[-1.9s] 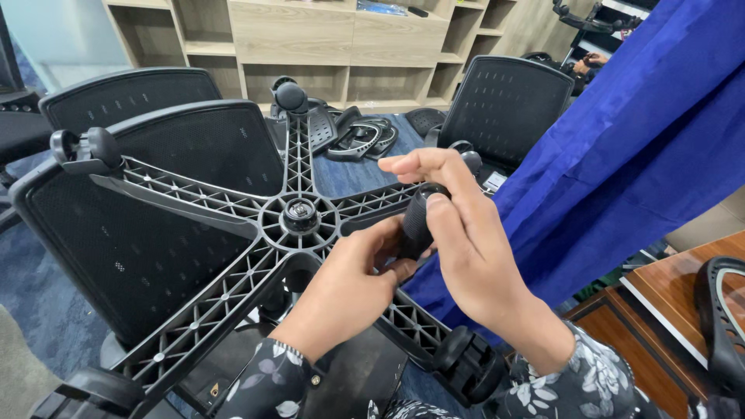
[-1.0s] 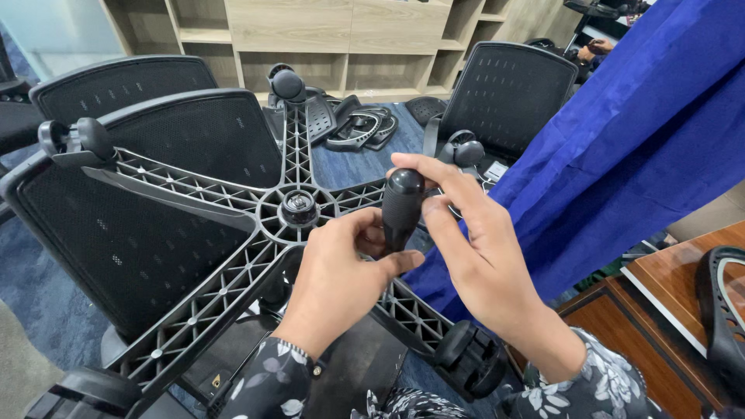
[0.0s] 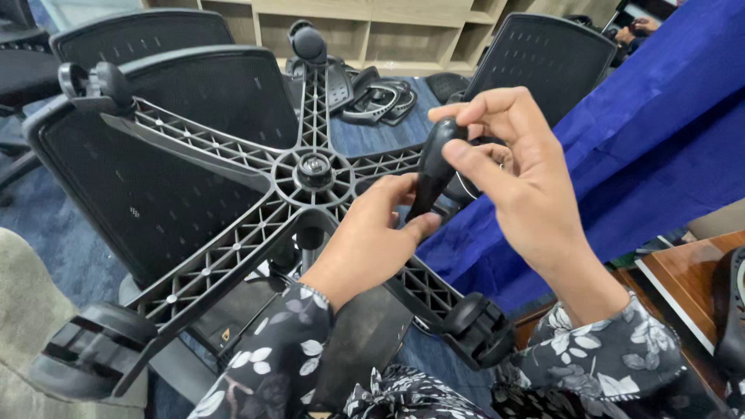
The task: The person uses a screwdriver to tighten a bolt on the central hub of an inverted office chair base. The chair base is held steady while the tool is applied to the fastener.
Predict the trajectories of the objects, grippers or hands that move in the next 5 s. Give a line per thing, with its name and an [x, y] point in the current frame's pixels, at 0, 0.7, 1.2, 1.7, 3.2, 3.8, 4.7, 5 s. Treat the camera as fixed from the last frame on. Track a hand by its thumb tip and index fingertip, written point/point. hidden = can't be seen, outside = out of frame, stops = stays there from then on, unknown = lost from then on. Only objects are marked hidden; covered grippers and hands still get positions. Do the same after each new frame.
black-handled screwdriver: [431, 182] [445, 194] [444, 186] [424, 176] [451, 196] [462, 116] [410, 138] [404, 146]
left hand: [442, 217]/[437, 182] [453, 224]/[434, 197] [446, 224]/[435, 206] [443, 222]/[404, 215] [408, 260]/[401, 244] [333, 212]/[318, 188] [321, 169]/[312, 157] [322, 169]/[313, 156]
right hand: [452, 148]/[466, 124] [462, 142]/[457, 124] [454, 139]/[457, 123] [445, 126]/[415, 113] [445, 179]/[444, 179] [488, 97]/[522, 55] [443, 144]/[431, 119] [410, 143]/[397, 137]

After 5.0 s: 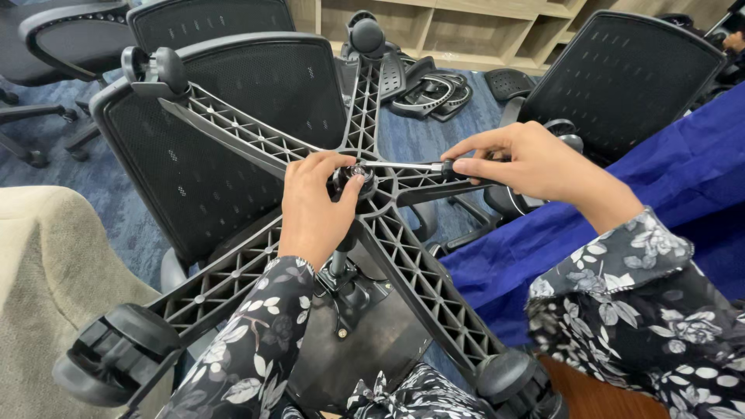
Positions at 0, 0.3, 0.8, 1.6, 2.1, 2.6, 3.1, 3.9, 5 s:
black-handled screwdriver: [452, 168] [453, 163] [450, 160] [454, 164] [454, 137] [438, 90] [423, 77] [408, 73] [395, 71]
left hand: [359, 180]/[352, 164] [360, 181]/[352, 164] [362, 182]/[353, 165] [362, 181]/[353, 166] [361, 181]/[352, 165] [360, 180]/[352, 164] [358, 180]/[351, 165] [340, 163]/[346, 141] [386, 116]/[385, 97]
right hand: [459, 166]/[446, 156] [466, 162]/[452, 152] [461, 158]/[446, 149] [466, 162]/[453, 156] [485, 134]/[481, 106] [440, 67]/[459, 27] [417, 63]/[436, 23] [416, 60]/outside [410, 35]/outside

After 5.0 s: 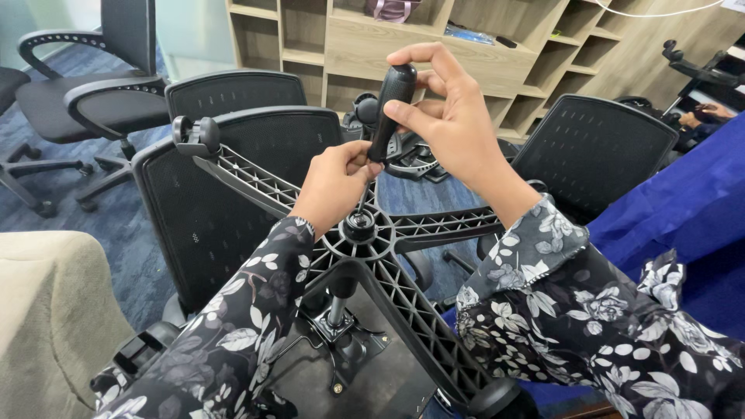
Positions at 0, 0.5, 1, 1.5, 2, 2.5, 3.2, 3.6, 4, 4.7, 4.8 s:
black-handled screwdriver: [383, 134] [382, 137] [389, 138] [391, 143] [394, 141] [393, 141] [397, 137] [396, 138] [396, 134] stops
left hand: [377, 168]/[376, 154] [374, 166]/[372, 146] [372, 167]/[375, 146] [379, 172]/[379, 153] [395, 175]/[394, 142] [399, 177]/[386, 149] [396, 161]/[402, 142] [405, 168]/[387, 149] [391, 159]/[392, 140] [399, 158]/[406, 139] [389, 158]/[404, 138]
right hand: [392, 109]/[397, 58] [382, 105]/[395, 63] [395, 105]/[402, 71] [396, 113]/[402, 78] [401, 106]/[396, 68] [403, 100]/[404, 76] [405, 95]/[415, 66] [401, 98]/[403, 76] [400, 104]/[410, 73] [401, 108]/[400, 65] [409, 106]/[412, 65]

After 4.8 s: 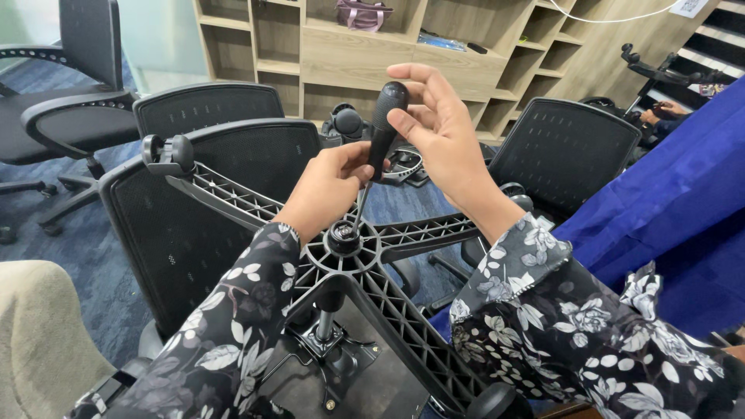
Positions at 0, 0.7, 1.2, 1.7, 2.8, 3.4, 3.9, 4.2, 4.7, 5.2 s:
left hand: [372, 169]/[386, 148] [366, 171]/[382, 149] [379, 178]/[364, 157] [375, 166]/[372, 151] [365, 167]/[377, 150] [369, 168]/[377, 145] [372, 163]/[382, 144] [375, 165]/[381, 143] [380, 170]/[366, 149] [365, 169]/[371, 148]
right hand: [390, 118]/[391, 76] [379, 115]/[391, 82] [374, 111]/[380, 84] [374, 115]/[382, 76] [359, 105]/[383, 80] [366, 109]/[384, 79] [370, 104]/[387, 74] [378, 107]/[392, 78] [383, 111]/[383, 74] [379, 117]/[381, 79]

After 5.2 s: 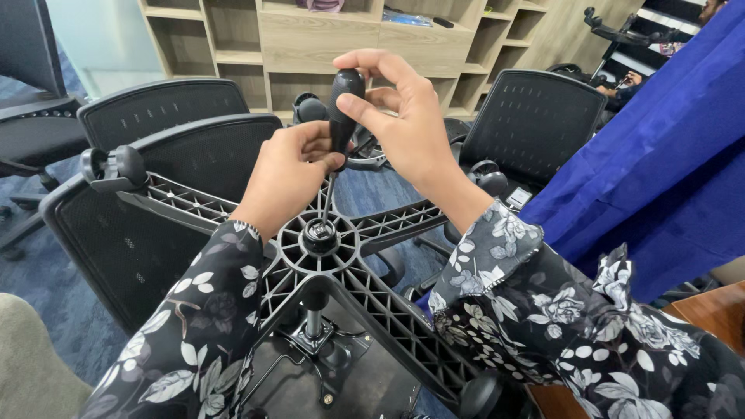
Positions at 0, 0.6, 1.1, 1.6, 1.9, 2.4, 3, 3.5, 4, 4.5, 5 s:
left hand: [336, 160]/[340, 137] [354, 157]/[355, 133] [355, 162]/[329, 147] [351, 165]/[342, 144] [349, 157]/[353, 135] [352, 168]/[331, 157] [352, 165]/[333, 145] [347, 164]/[331, 147] [344, 166]/[333, 145] [330, 166]/[342, 141] [344, 173]/[324, 152]
right hand: [341, 104]/[339, 63] [338, 100]/[349, 62] [338, 97]/[338, 63] [340, 91]/[339, 62] [353, 95]/[343, 56] [343, 94]/[333, 67] [333, 103]/[334, 66] [331, 103]/[332, 62] [345, 95]/[335, 63] [350, 92]/[345, 66] [330, 106]/[325, 71]

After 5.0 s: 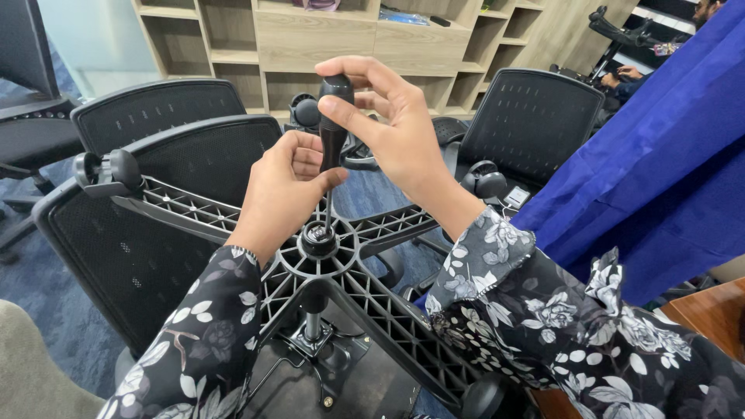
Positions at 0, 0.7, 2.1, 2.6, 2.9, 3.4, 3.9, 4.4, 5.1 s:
black-handled screwdriver: [332, 142] [337, 134] [335, 139] [337, 141] [335, 147] [349, 143] [344, 149] [362, 165] [418, 207]
left hand: [342, 176]/[321, 155] [334, 155]/[342, 129] [348, 163]/[335, 145] [351, 168]/[351, 150] [359, 172]/[338, 159] [357, 165]/[343, 142] [364, 175]/[347, 159] [348, 193]/[362, 165] [418, 234]/[429, 205]
right hand: [327, 109]/[322, 73] [348, 97]/[341, 57] [351, 105]/[331, 61] [339, 105]/[337, 55] [330, 120]/[330, 85] [349, 120]/[351, 85] [357, 132]/[343, 66] [353, 155]/[383, 120] [426, 155]/[426, 122]

